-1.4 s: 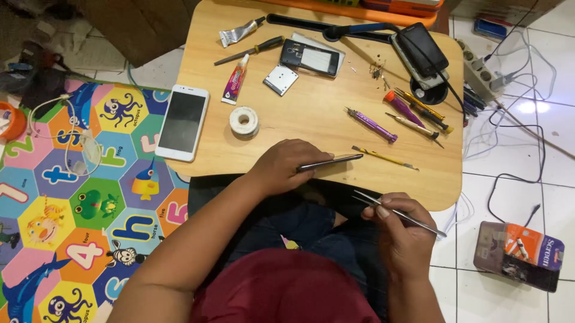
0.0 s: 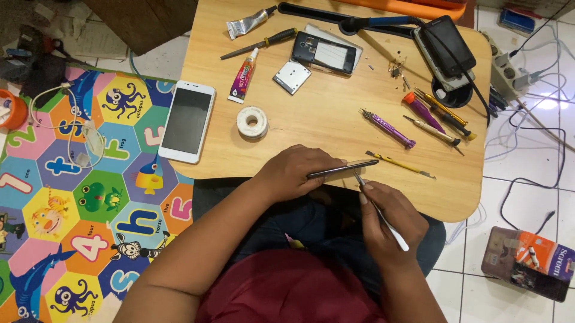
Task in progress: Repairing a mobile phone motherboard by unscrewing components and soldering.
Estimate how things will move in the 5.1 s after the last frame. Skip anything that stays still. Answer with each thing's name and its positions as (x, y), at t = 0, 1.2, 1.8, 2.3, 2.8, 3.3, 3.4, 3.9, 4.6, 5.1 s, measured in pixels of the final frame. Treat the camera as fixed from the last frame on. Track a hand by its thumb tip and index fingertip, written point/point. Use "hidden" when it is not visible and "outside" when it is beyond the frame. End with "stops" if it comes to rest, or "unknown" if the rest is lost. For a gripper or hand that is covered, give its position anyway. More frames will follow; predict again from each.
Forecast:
silver metal tweezers: (382, 214) (371, 222) (366, 215) (366, 207) (364, 212) (366, 206) (367, 203) (358, 211) (390, 241) (382, 241)
right hand: (364, 193)/(367, 187) (345, 201)/(350, 196) (346, 199)/(348, 191) (346, 199)/(344, 188) (345, 200)/(343, 189) (341, 190)/(341, 186) (343, 189)/(343, 183) (340, 191)/(335, 187) (368, 219)/(376, 212) (361, 222)/(365, 213)

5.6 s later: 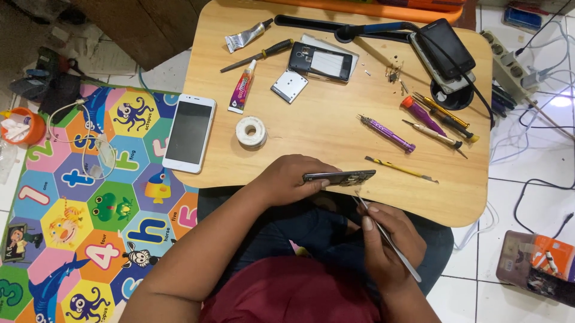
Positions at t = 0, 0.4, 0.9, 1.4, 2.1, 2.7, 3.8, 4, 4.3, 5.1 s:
silver metal tweezers: (388, 240) (394, 228) (414, 212) (411, 214) (409, 212) (360, 229) (348, 220) (348, 219) (344, 226) (343, 233)
left hand: (323, 185)/(336, 173) (323, 184)/(335, 172) (324, 186)/(337, 175) (323, 187)/(338, 175) (320, 188)/(338, 175) (325, 189)/(340, 176) (316, 193)/(337, 178) (316, 195)/(338, 178) (317, 194)/(336, 178) (322, 192)/(338, 177)
right hand: (365, 218)/(372, 210) (371, 209)/(376, 202) (392, 194)/(395, 189) (388, 198)/(391, 191) (386, 198)/(384, 190) (336, 215)/(338, 206) (324, 207)/(324, 200) (324, 208)/(324, 199) (324, 208)/(321, 200) (327, 212)/(325, 207)

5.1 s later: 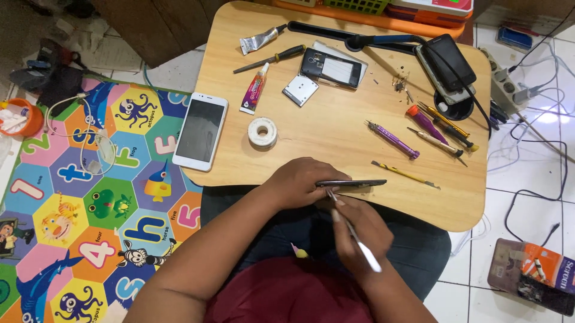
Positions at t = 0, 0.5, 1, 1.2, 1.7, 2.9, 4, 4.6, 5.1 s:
opened black phone with exposed green motherboard: (351, 183) (346, 179) (348, 175) (344, 174) (334, 164) (331, 158) (343, 163) stops
silver metal tweezers: (353, 231) hidden hidden hidden (409, 235) (395, 243) (386, 248) (379, 254) (375, 255)
left hand: (330, 192)/(346, 179) (332, 186)/(342, 176) (335, 180)/(342, 169) (335, 175)/(340, 162) (315, 150)/(324, 142) (312, 144)/(318, 141) (344, 252)/(343, 243) (334, 254)/(334, 251) (335, 256)/(329, 253)
right hand: (337, 211)/(337, 205) (485, 303)/(474, 301) (422, 242)/(417, 237) (401, 227)/(398, 220) (395, 244)/(388, 231) (379, 247)/(384, 235) (364, 250)/(371, 240) (355, 257)/(357, 246) (364, 257)/(360, 252)

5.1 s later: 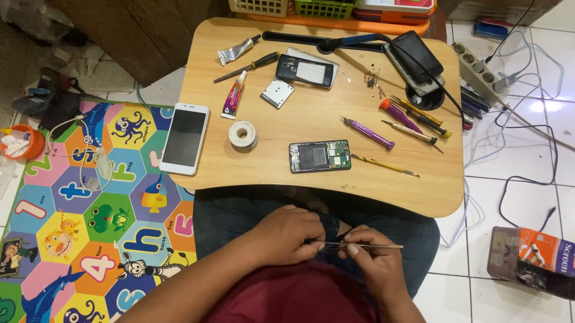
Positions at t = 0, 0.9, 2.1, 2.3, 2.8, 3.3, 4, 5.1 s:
opened black phone with exposed green motherboard: (320, 156) (325, 175) (324, 171) (324, 171) (325, 171) (325, 172) (325, 172) (320, 166)
silver metal tweezers: (361, 244) (378, 237) (357, 217) (358, 218) (355, 217) (324, 216) (322, 217) (428, 176)
left hand: (319, 245)/(313, 243) (303, 189)/(315, 171) (295, 187)/(312, 167) (295, 189)/(312, 166) (296, 186)/(313, 166) (295, 187)/(312, 166) (297, 185)/(311, 166) (309, 186)/(310, 158)
right hand: (351, 248)/(346, 242) (363, 234)/(366, 228) (346, 207)/(349, 203) (348, 207)/(351, 203) (344, 206)/(347, 201) (313, 207)/(314, 203) (311, 209)/(310, 204) (418, 178)/(422, 170)

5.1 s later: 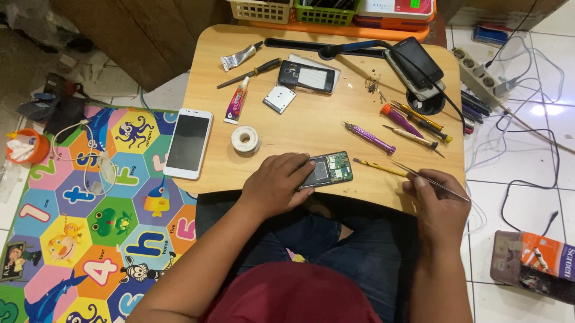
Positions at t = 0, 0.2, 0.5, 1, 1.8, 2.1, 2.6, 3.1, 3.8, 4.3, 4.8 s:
opened black phone with exposed green motherboard: (322, 170) (320, 167) (318, 164) (318, 162) (319, 164) (321, 169) (321, 165) (323, 165) (323, 162) stops
silver metal tweezers: (429, 180) (420, 174) (402, 165) (393, 159) (388, 163) stops
thin yellow double-ended pry tool: (385, 170) (385, 170) (385, 170) (385, 170) (392, 169) (400, 168) (458, 170) (461, 171) (447, 167) (427, 177) (425, 179)
left hand: (311, 191)/(312, 162) (311, 185)/(312, 160) (307, 178)/(308, 155) (306, 176)/(307, 153) (309, 180)/(305, 146) (308, 189)/(308, 150) (307, 185)/(305, 149) (306, 185)/(305, 150) (304, 182)/(301, 150) (305, 179)/(299, 151) (308, 186)/(303, 150)
right hand: (420, 183)/(423, 174) (417, 171)/(415, 163) (407, 172)/(408, 165) (402, 166)/(402, 156) (390, 170)/(389, 166) (397, 172)/(400, 163) (448, 166)/(441, 159) (449, 162)/(453, 154) (442, 161)/(485, 147) (427, 170)/(434, 164) (417, 172)/(418, 170)

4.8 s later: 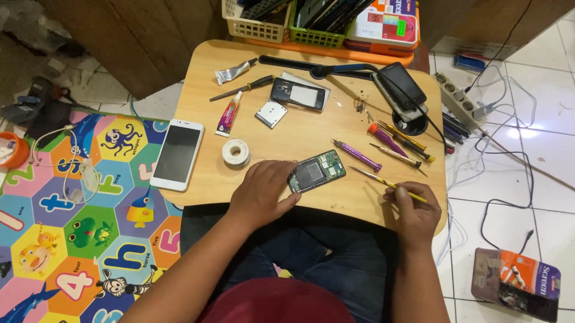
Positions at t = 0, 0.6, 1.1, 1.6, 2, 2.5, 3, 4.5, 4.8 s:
thin yellow double-ended pry tool: (409, 194) (388, 206) stops
right hand: (402, 188)/(402, 185) (373, 199)/(372, 196) stops

